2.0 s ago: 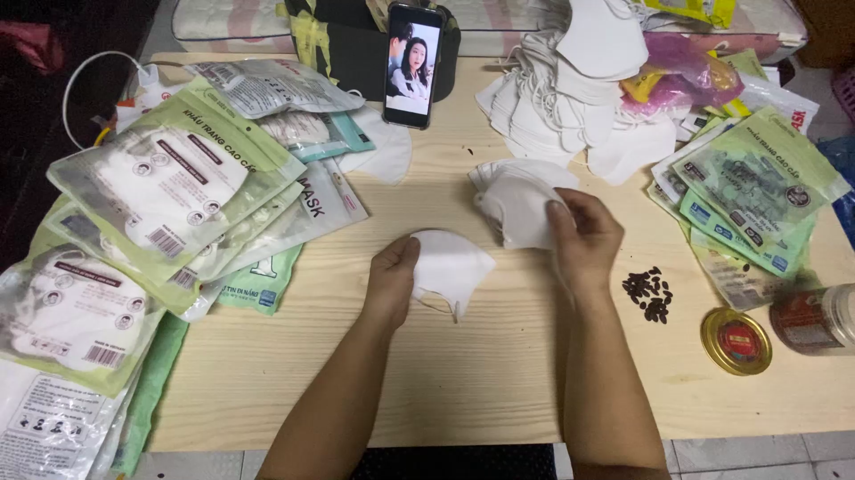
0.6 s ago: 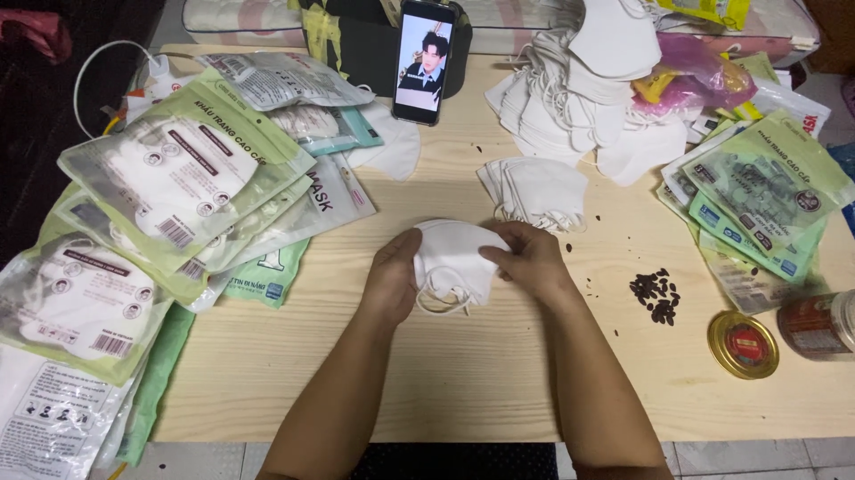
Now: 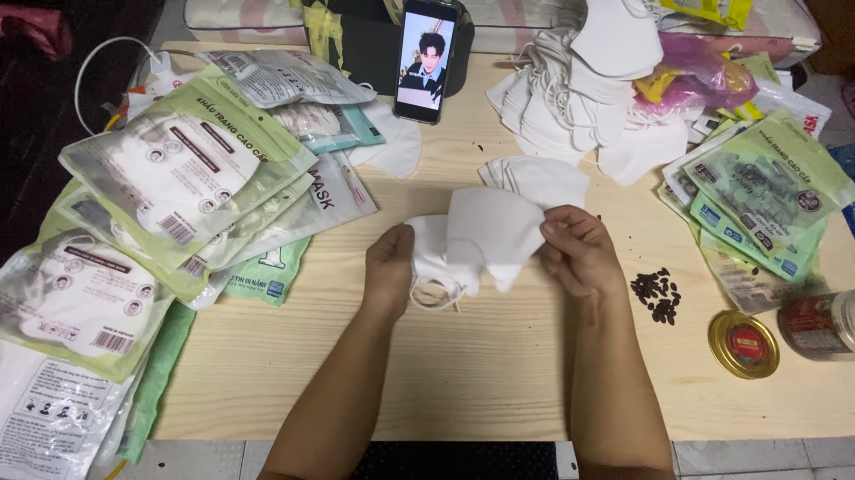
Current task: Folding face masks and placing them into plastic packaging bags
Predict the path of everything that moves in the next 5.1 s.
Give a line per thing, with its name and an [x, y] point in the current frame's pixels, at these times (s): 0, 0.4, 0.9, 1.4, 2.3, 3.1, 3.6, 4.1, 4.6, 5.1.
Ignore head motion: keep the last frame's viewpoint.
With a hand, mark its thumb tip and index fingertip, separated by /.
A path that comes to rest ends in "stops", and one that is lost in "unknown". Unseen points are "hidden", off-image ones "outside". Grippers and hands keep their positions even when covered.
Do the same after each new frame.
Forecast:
stack of white face masks: [436, 260] [453, 267] [459, 262] [463, 267] [470, 272] [469, 273] [468, 271] [464, 273] [465, 278] [462, 285]
white face mask: [494, 233] [460, 259] [463, 257] [467, 262] [474, 268] [473, 271] [472, 268] hidden hidden hidden
white face mask: [548, 184] [548, 184] [548, 184] [548, 184] [540, 205] [538, 211] [562, 201] [473, 265] [467, 273] [466, 283]
left hand: [409, 229]/[420, 224] [418, 220]/[432, 219] [430, 232]/[434, 223] [434, 236]/[438, 225] [443, 241]/[446, 228] [442, 241]/[444, 229] [440, 240]/[445, 229] [436, 235]/[446, 228] [447, 241]/[452, 230] [447, 242]/[455, 240]
right hand: [545, 227]/[545, 218] [498, 241]/[496, 239] [534, 221]/[547, 197] [528, 204]/[537, 195] [545, 220]/[572, 187] [568, 209]/[572, 203] [611, 199]/[612, 196] [499, 235]/[496, 234] [472, 254]/[481, 232] [465, 268]/[470, 251]

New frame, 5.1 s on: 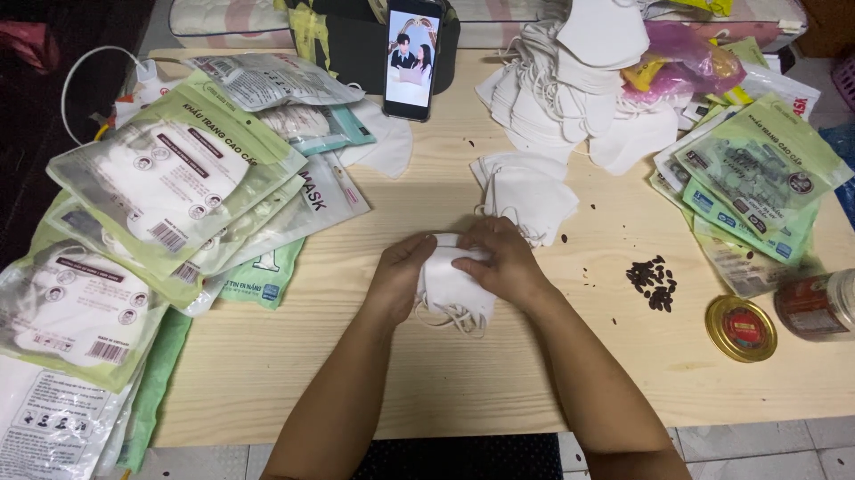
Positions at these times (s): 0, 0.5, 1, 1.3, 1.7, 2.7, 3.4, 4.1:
stack of white face masks: [454, 280] [436, 270] [454, 280] [454, 280] [438, 271] [458, 277] [463, 274] [458, 267]
white face mask: [457, 277] [479, 253] [466, 276] [466, 276] [470, 257] [465, 275] [468, 271] [462, 265]
left hand: [437, 238]/[446, 235] [425, 229]/[434, 225] [432, 235]/[444, 231] [435, 234]/[450, 232] [425, 231]/[436, 227] [445, 242]/[448, 229] [441, 240]/[443, 227] [429, 238]/[429, 224]
right hand: [457, 263]/[461, 245] [493, 234]/[500, 217] [467, 251]/[470, 239] [468, 250]/[471, 237] [486, 234]/[492, 224] [466, 247]/[467, 238] [527, 210]/[557, 171] [554, 193]/[571, 185]

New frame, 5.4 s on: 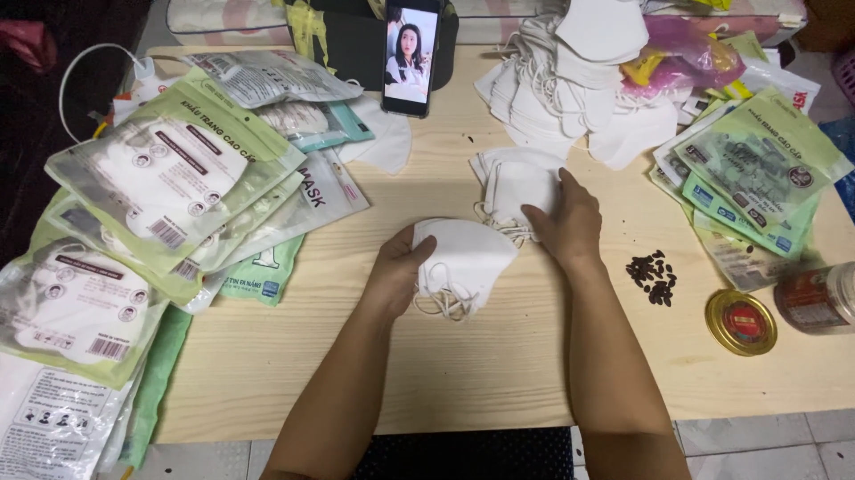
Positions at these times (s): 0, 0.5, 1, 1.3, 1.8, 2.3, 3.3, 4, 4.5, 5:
stack of white face masks: [462, 264] [463, 264] [444, 263] [455, 261] [460, 260] [459, 262] [460, 267] [467, 265] [451, 273] [467, 263]
white face mask: [525, 191] [525, 191] [505, 225] [462, 252] [466, 254] [464, 255] hidden hidden hidden hidden
white face mask: hidden hidden hidden [529, 185] [529, 185] [528, 192] [468, 263] [473, 260] hidden hidden
white face mask: hidden hidden hidden hidden hidden hidden [524, 186] [520, 186] [481, 244] [476, 255]
left hand: [435, 237]/[435, 221] [435, 239]/[436, 224] [431, 234]/[432, 220] [423, 229]/[430, 219] [434, 235]/[431, 213] [431, 244]/[441, 230] [427, 233]/[427, 241] [438, 237]/[436, 241] [435, 232]/[441, 232] [440, 233]/[437, 233]
right hand: [526, 209]/[563, 172] [527, 212]/[563, 168] [529, 202]/[539, 191] [484, 231]/[488, 223] [532, 203]/[572, 169] [565, 183]/[574, 183] [551, 206]/[559, 196] [537, 192]/[556, 170] [498, 219]/[501, 216] [507, 238]/[508, 221]

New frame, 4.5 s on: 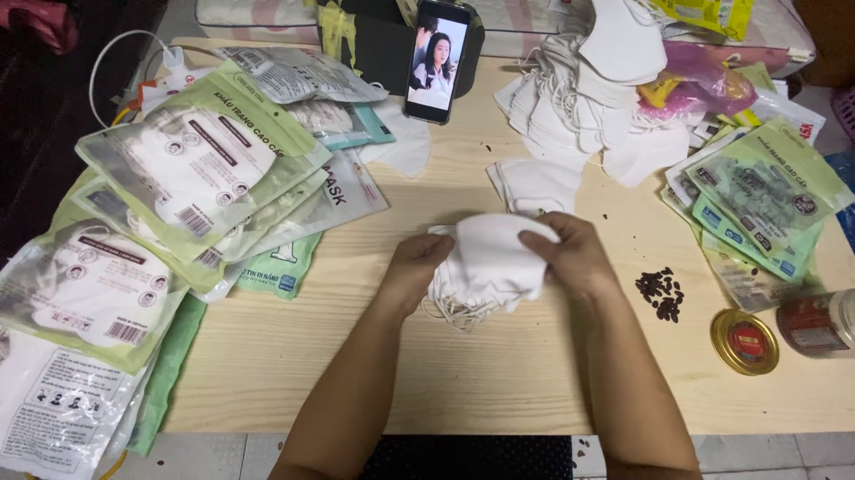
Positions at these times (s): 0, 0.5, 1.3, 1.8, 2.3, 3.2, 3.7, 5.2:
stack of white face masks: [465, 280] [481, 271] [487, 272] [488, 272] [487, 270] [475, 263] [487, 270] [482, 275]
white face mask: [501, 253] [491, 263] [495, 266] [496, 267] [494, 263] [479, 252] hidden hidden
white face mask: [542, 185] [542, 185] [542, 185] [542, 185] [542, 185] [546, 246] [496, 258] [489, 268]
left hand: [452, 238]/[456, 239] [457, 240]/[452, 239] [458, 245]/[460, 249] [455, 246]/[452, 244] [455, 244]/[451, 242] [447, 233]/[450, 220] [451, 235]/[457, 224] [458, 242]/[464, 231]
right hand: [519, 229]/[521, 226] [523, 249]/[525, 232] [643, 286]/[643, 282] [505, 293]/[513, 276] [542, 190]/[559, 157] [559, 226]/[569, 208] [502, 242]/[509, 227] [535, 203]/[562, 161]

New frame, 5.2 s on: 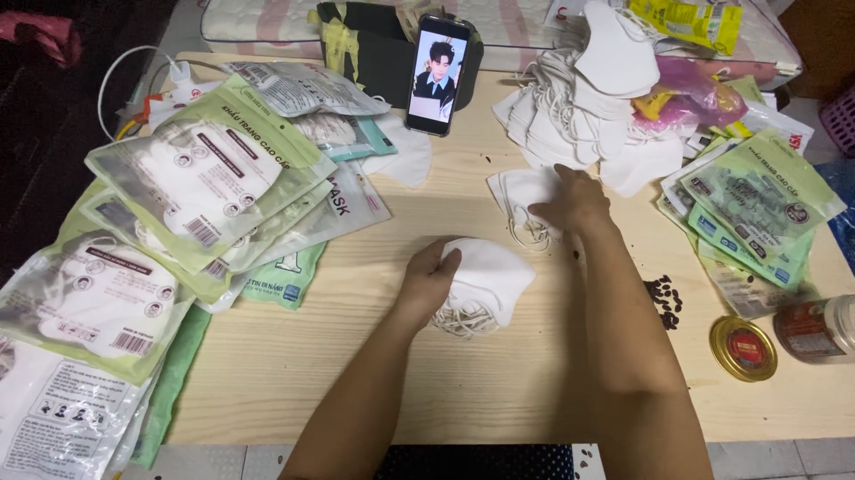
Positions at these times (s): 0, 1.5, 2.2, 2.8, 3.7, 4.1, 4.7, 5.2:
stack of white face masks: [482, 281] [477, 286] [480, 286] [481, 287] [465, 272] [428, 254] [469, 278] [467, 278]
white face mask: [532, 195] [483, 277] [487, 278] [487, 280] hidden hidden hidden hidden
white face mask: hidden [538, 197] [538, 197] [553, 198] [468, 249] hidden hidden hidden
left hand: [458, 249]/[464, 238] [467, 250]/[470, 241] [463, 255]/[468, 244] [462, 256]/[467, 246] [430, 230]/[437, 217] [398, 229]/[407, 211] [448, 242]/[448, 231] [448, 246]/[450, 231]
right hand: [533, 210]/[558, 169] [481, 285]/[488, 257] [539, 203]/[555, 170] [590, 186]/[596, 183] [526, 238]/[526, 237] [465, 291]/[485, 252] [545, 237]/[563, 204] [551, 237]/[565, 210]

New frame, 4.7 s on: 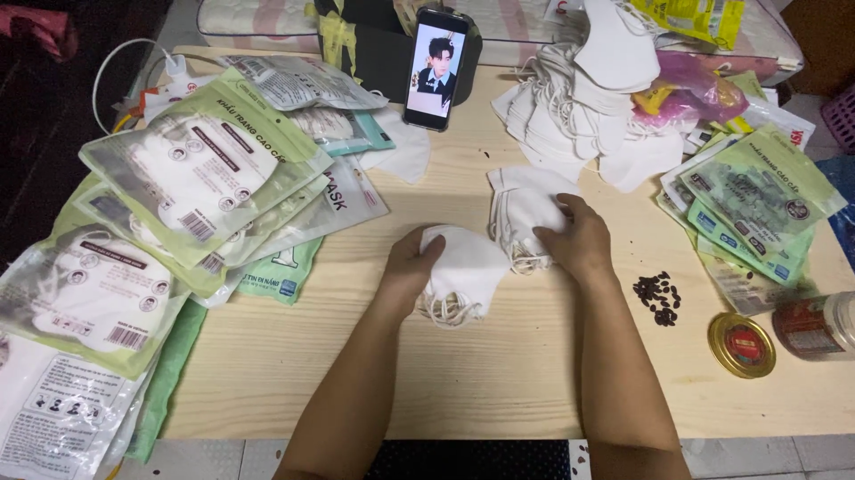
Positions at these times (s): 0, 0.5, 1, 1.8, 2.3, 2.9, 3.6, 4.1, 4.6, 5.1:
white face mask: [533, 217] [532, 218] [544, 217] [467, 264] [474, 268] [473, 267] hidden hidden hidden hidden
white face mask: hidden hidden hidden [546, 210] [546, 210] [534, 219] [470, 265] [479, 269] [477, 269] hidden
white face mask: hidden hidden hidden hidden hidden hidden [532, 212] [532, 212] [538, 201] [471, 263]
right hand: [539, 230]/[557, 197] [545, 230]/[559, 203] [562, 211]/[572, 197] [487, 237]/[483, 241] [517, 221]/[515, 212] [553, 223]/[565, 204] [491, 247]/[492, 243] [534, 227]/[555, 203] [567, 201]/[575, 200] [487, 247]/[495, 245]

